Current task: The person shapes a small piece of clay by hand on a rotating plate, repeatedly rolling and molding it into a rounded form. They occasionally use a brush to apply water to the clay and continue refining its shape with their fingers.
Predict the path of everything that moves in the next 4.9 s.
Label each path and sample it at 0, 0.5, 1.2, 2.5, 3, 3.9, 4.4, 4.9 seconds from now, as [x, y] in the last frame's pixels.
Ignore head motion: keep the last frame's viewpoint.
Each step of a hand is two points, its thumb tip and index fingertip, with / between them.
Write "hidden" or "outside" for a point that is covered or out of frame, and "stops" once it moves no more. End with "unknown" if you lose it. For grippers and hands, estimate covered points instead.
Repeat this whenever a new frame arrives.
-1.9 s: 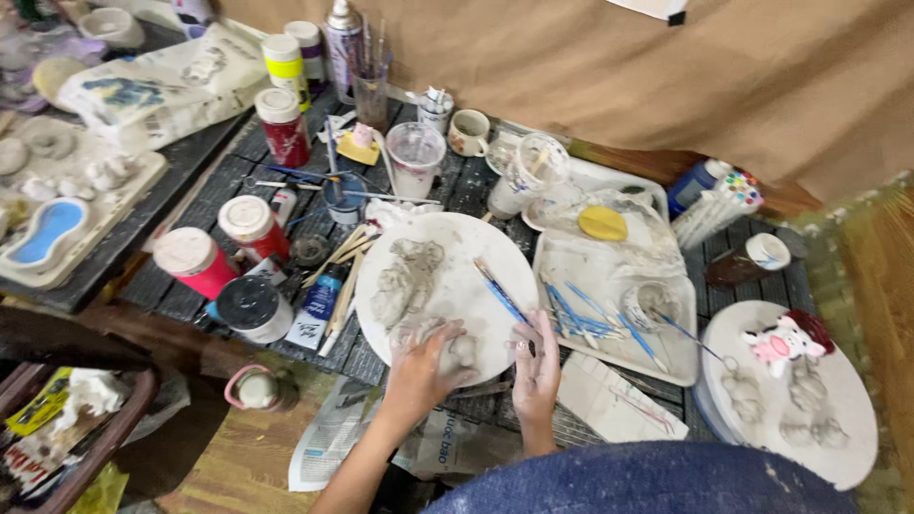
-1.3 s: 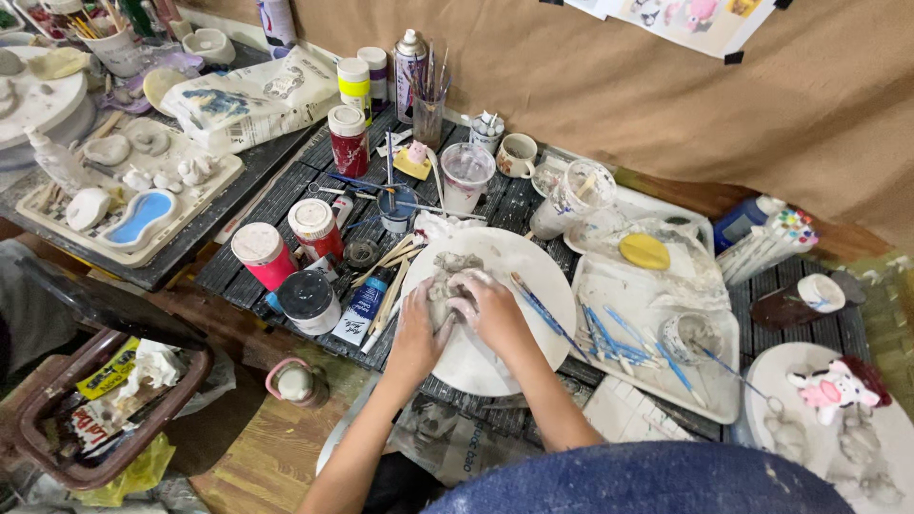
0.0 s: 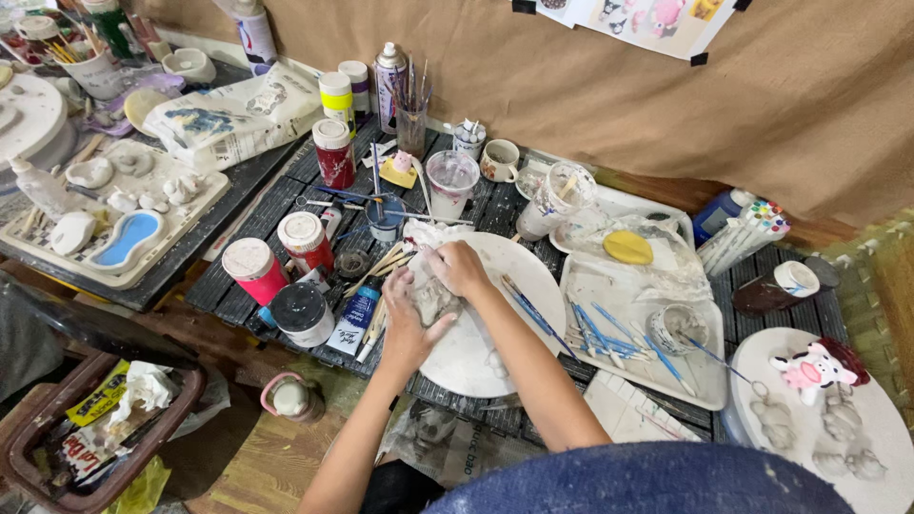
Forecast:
large gray clay lump: [433, 291] [451, 271] [434, 282] stops
left hand: [456, 315]/[408, 270] [463, 286]/[437, 273] [352, 300]/[382, 277] [430, 291]/[425, 280] [427, 290]/[427, 282] [434, 307]/[428, 292] [426, 293]/[428, 289] [443, 297]/[431, 275]
right hand: [423, 252]/[435, 269] [469, 226]/[444, 245] [404, 330]/[399, 286] [407, 326]/[404, 292] [411, 331]/[409, 308] [416, 342]/[405, 320] [415, 344]/[409, 324] [412, 342]/[401, 322]

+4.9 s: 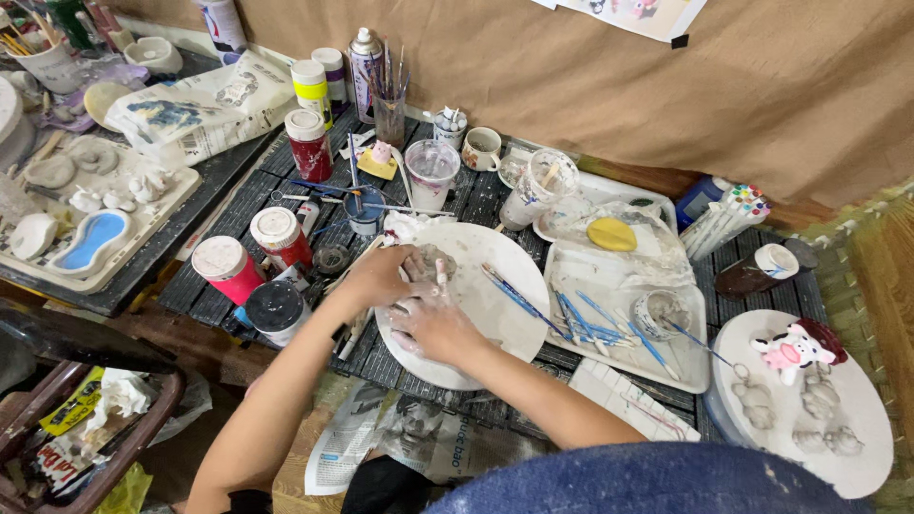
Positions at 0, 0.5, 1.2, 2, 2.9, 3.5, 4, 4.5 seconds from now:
large gray clay lump: [418, 280] [423, 279] [414, 282] [411, 295] [418, 300] [432, 335] [427, 330] [436, 336]
left hand: [429, 292]/[417, 269] [414, 303]/[430, 291] [390, 287]/[410, 279] [388, 295]/[386, 272] [412, 296]/[415, 288] [469, 348]/[394, 295] [460, 331]/[391, 285] [397, 334]/[396, 295]
right hand: [399, 338]/[388, 318] [399, 341]/[395, 321] [401, 346]/[394, 322] [397, 341]/[389, 304] [412, 345]/[409, 320] [409, 301]/[412, 294] [422, 288]/[420, 289] [523, 297]/[466, 271]

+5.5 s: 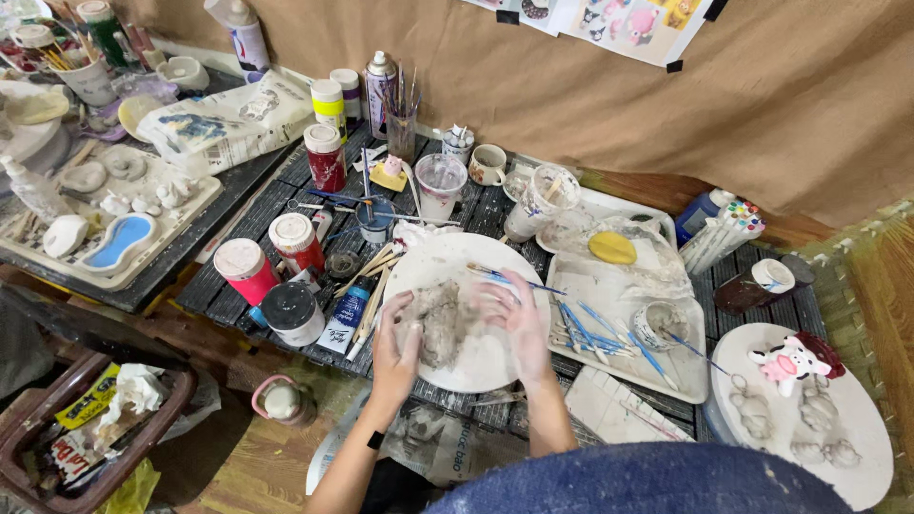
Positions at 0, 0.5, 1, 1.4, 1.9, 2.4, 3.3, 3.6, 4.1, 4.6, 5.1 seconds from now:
large gray clay lump: [440, 324] [440, 324] [440, 324] [441, 322] [464, 334] [455, 326] [463, 332] [473, 335] [459, 338] [461, 337] [466, 333]
left hand: [416, 329]/[408, 300] [475, 362]/[470, 351] [435, 336]/[434, 333] [411, 312]/[424, 300] [455, 303]/[462, 307] [466, 345]/[462, 298] [447, 322]/[462, 297] [458, 335]/[472, 303] [471, 388]/[451, 307] [469, 388]/[444, 306] [463, 382]/[461, 316]
right hand: [529, 310]/[490, 274] [562, 315]/[485, 289] [531, 324]/[460, 304] [428, 347]/[445, 325] [458, 332]/[468, 343] [446, 365]/[455, 348] [440, 364]/[444, 344] [476, 374]/[489, 354] [453, 337]/[455, 337] [478, 351]/[478, 321] [484, 327]/[471, 350]

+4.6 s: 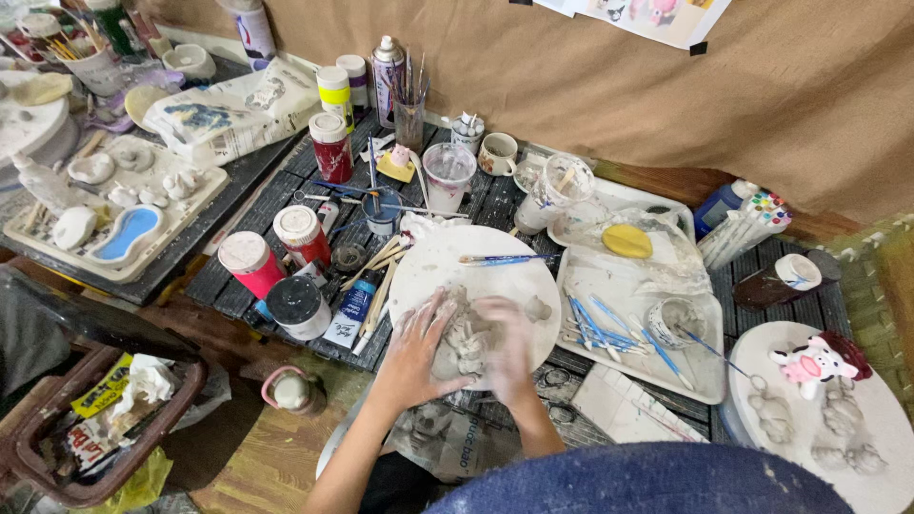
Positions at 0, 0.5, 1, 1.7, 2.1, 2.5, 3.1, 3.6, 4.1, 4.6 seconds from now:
large gray clay lump: [463, 338] [466, 332] [462, 339] [458, 325] [438, 327] [439, 339] [441, 329] stops
left hand: [473, 384]/[449, 300] [467, 378]/[467, 310] [474, 380]/[465, 309] [451, 350]/[433, 293] [366, 333]/[388, 280] [372, 323]/[390, 286] [398, 312]/[389, 270] [391, 287]/[386, 280] [394, 275]/[387, 270] [425, 333]/[421, 319]
right hand: [482, 348]/[483, 317] [490, 321]/[476, 344] [489, 328]/[479, 358] [448, 348]/[456, 299] [418, 336]/[429, 325] [411, 318]/[431, 323] [414, 311]/[422, 314] [417, 308]/[425, 312] [419, 305]/[428, 310] [462, 283]/[445, 288]

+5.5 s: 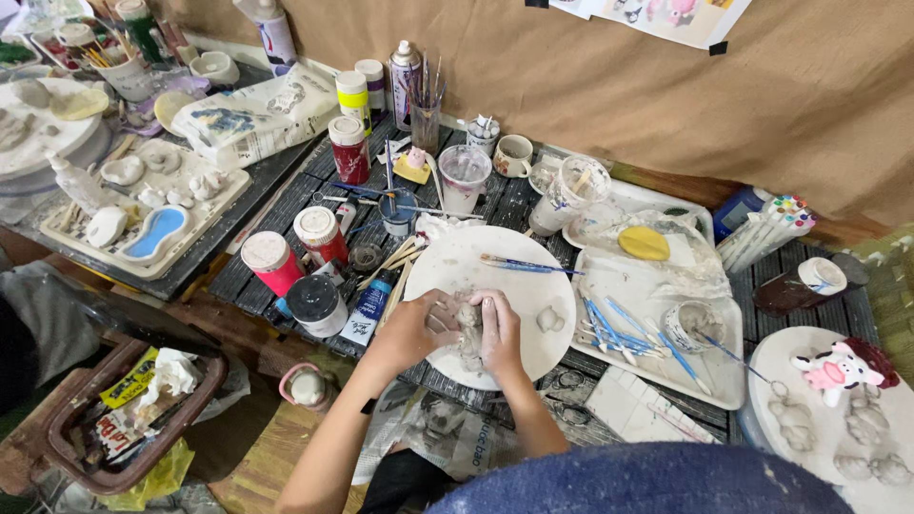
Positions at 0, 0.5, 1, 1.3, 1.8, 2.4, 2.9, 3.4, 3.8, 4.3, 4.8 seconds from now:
left hand: [456, 340]/[450, 313] [431, 334]/[424, 328] [440, 337]/[436, 336] [439, 335]/[435, 328] [470, 342]/[448, 310] [432, 317]/[430, 305] [435, 305]/[431, 300] [460, 336]/[456, 325] [460, 338]/[458, 329] [454, 336]/[443, 311] [448, 356]/[442, 340]

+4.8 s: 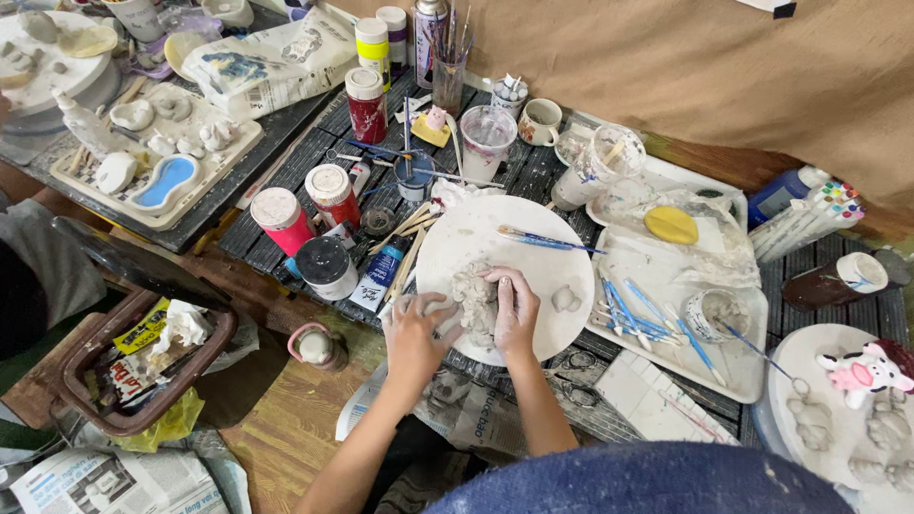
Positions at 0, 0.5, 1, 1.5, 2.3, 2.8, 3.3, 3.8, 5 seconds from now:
large gray clay lump: [477, 301] [477, 304] [480, 303] [478, 301] [480, 305] [498, 299] [499, 299] [486, 305] [471, 300]
left hand: [458, 328]/[453, 312] [453, 309]/[444, 299] [452, 302]/[445, 301] [476, 313]/[456, 285] [456, 303]/[462, 287] [511, 324]/[499, 290] [503, 315]/[493, 294] [472, 318]/[450, 264] [439, 294]/[442, 274]
right hand: [503, 277]/[489, 278] [502, 278]/[488, 281] [504, 275]/[490, 278] [504, 274]/[490, 279] [505, 276]/[490, 278] [557, 283]/[532, 262] [546, 280]/[516, 272] [530, 274]/[512, 266] [445, 327]/[449, 279]

